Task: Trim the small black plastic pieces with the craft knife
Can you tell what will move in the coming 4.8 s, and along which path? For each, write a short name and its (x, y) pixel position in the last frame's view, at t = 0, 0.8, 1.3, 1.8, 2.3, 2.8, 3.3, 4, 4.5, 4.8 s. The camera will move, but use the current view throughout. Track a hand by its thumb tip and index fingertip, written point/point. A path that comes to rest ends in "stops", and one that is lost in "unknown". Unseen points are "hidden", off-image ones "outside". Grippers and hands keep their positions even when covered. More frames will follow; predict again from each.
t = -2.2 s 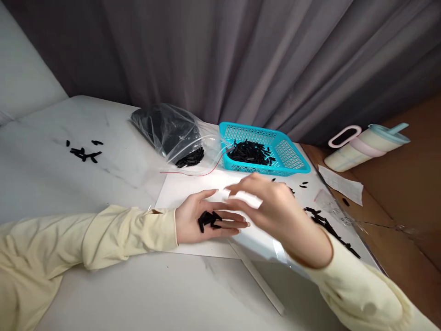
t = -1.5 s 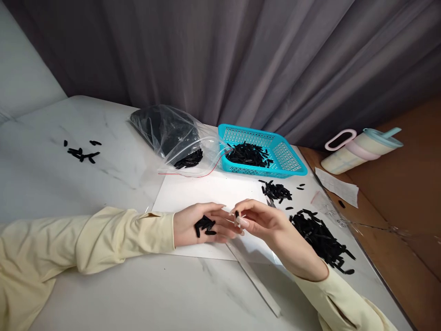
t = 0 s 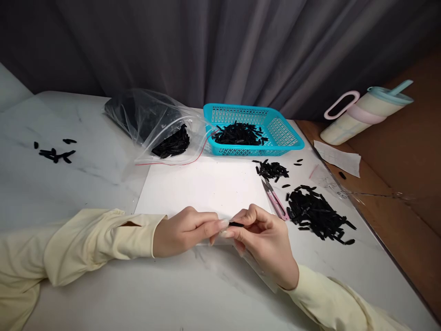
small black plastic piece: (235, 224) (220, 217) (220, 218) (221, 218) (222, 217) (221, 216) (221, 217) (223, 217) (226, 227) (226, 230)
left hand: (224, 221)/(207, 243) (217, 208)/(202, 229) (216, 209)/(202, 231) (215, 207)/(205, 229) (215, 207)/(209, 228) (216, 208)/(207, 232) (216, 208)/(209, 231) (220, 217)/(213, 241) (224, 226)/(198, 244) (224, 230)/(193, 241)
right hand: (221, 231)/(248, 233) (227, 219)/(218, 226) (227, 218)/(219, 232) (229, 221)/(220, 225) (230, 222)/(219, 218) (229, 220)/(220, 223) (230, 218)/(221, 224) (222, 230)/(214, 204) (222, 237)/(207, 211) (224, 235)/(207, 212)

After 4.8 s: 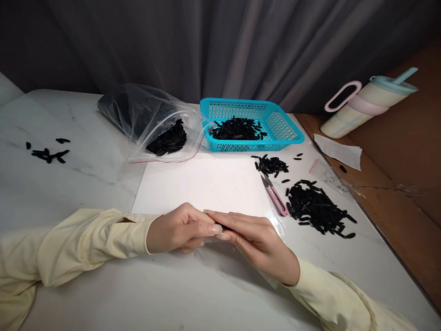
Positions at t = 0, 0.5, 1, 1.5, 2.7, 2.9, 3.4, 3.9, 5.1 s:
white craft knife: (248, 256) (248, 256) (248, 256) hidden (264, 216) (320, 228) (291, 186) (315, 169) (284, 167)
small black plastic piece: (223, 227) (224, 225) (224, 225) (228, 230) (220, 219) (218, 214) (216, 208) (214, 200) (214, 197)
left hand: (222, 226)/(190, 239) (219, 226)/(191, 240) (218, 227)/(185, 238) (220, 228)/(202, 254) (215, 215)/(209, 243) (215, 209)/(183, 233) (215, 202)/(179, 222) (212, 197)/(184, 220) (212, 194)/(190, 219)
right hand: (222, 232)/(204, 210) (221, 230)/(213, 220) (223, 231)/(214, 221) (222, 234)/(215, 228) (268, 211)/(261, 195) (278, 188)/(285, 193) (244, 206)/(246, 209) (236, 192)/(241, 197) (225, 191)/(223, 195)

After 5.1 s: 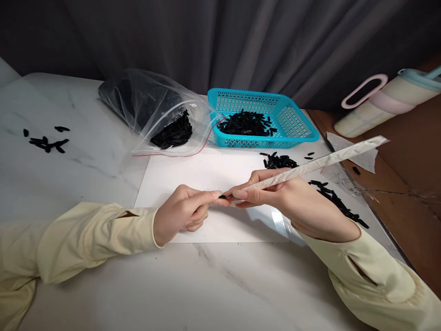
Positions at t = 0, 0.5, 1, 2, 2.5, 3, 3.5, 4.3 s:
white craft knife: (307, 168) (311, 169) (274, 257) (265, 233) (247, 231) stops
handful of black plastic pieces: hidden hidden hidden hidden hidden (228, 195) (221, 200) hidden
small black plastic piece: (223, 197) (222, 196) (221, 192) (256, 100) hidden hidden hidden hidden
small black plastic piece: hidden hidden hidden hidden hidden hidden (247, 205) (248, 217)
left hand: (220, 193)/(196, 219) (219, 193)/(199, 221) (217, 190)/(187, 216) (253, 113)/(243, 127) (274, 115)/(268, 122) (244, 176)/(256, 174) (234, 183)/(241, 189) (244, 204)/(231, 235)
right hand: (236, 191)/(232, 194) (236, 191)/(237, 197) (232, 206)/(224, 201) (255, 201)/(243, 193) (273, 187)/(269, 182) (245, 210)/(234, 205) (257, 203)/(248, 208) (257, 213)/(259, 215)

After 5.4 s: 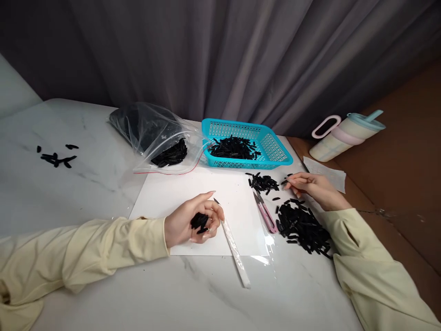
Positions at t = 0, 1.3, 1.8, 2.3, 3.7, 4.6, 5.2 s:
handful of black plastic pieces: (200, 222) (203, 230) (204, 230) hidden (204, 237) (202, 232) (202, 230)
small black plastic piece: hidden hidden (213, 224) (231, 216) (232, 226) (225, 223) (226, 220)
left hand: (215, 192)/(222, 218) (218, 196)/(231, 220) (219, 197)/(228, 223) (224, 208)/(220, 226) (230, 216)/(226, 231) (224, 215)/(220, 234) (222, 215)/(222, 232)
right hand: (287, 179)/(290, 182) (216, 240)/(214, 241) (216, 237)/(216, 236) (233, 220)/(233, 214) (230, 230)/(235, 234) (232, 223)/(228, 232) (232, 224)/(227, 222)

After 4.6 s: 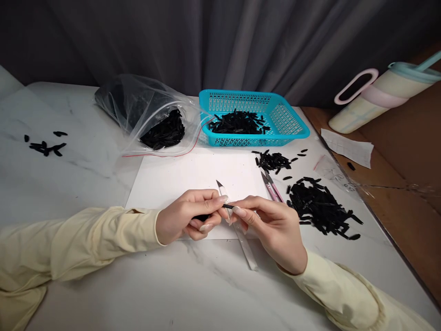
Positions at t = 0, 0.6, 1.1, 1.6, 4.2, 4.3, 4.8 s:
handful of black plastic pieces: (202, 217) (202, 214) (200, 213) (200, 219) (190, 205) (190, 208) (189, 215)
left hand: (226, 198)/(222, 218) (225, 198)/(225, 216) (224, 198)/(222, 205) (225, 200)/(225, 202) (214, 180)/(218, 198) (208, 179)/(222, 195) (212, 177)/(226, 205)
right hand: (236, 207)/(232, 216) (237, 207)/(230, 206) (234, 205)/(230, 199) (234, 204)/(231, 200) (384, 221)/(403, 224) (338, 213)/(332, 206) (220, 209)/(213, 216)

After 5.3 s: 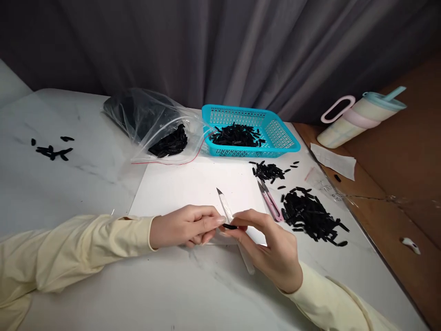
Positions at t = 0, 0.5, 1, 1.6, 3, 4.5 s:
small black plastic piece: (230, 226) (228, 234) (227, 238) (224, 231) hidden hidden
left hand: (227, 218)/(218, 232) (220, 227)/(207, 246) (217, 232)/(208, 250) (215, 227)/(209, 245) (204, 183)/(227, 200) (220, 207)/(210, 219)
right hand: (232, 227)/(236, 222) (225, 238)/(235, 226) (226, 242)/(236, 228) (235, 236)/(236, 222) (253, 134)/(258, 131) (223, 215)/(228, 227)

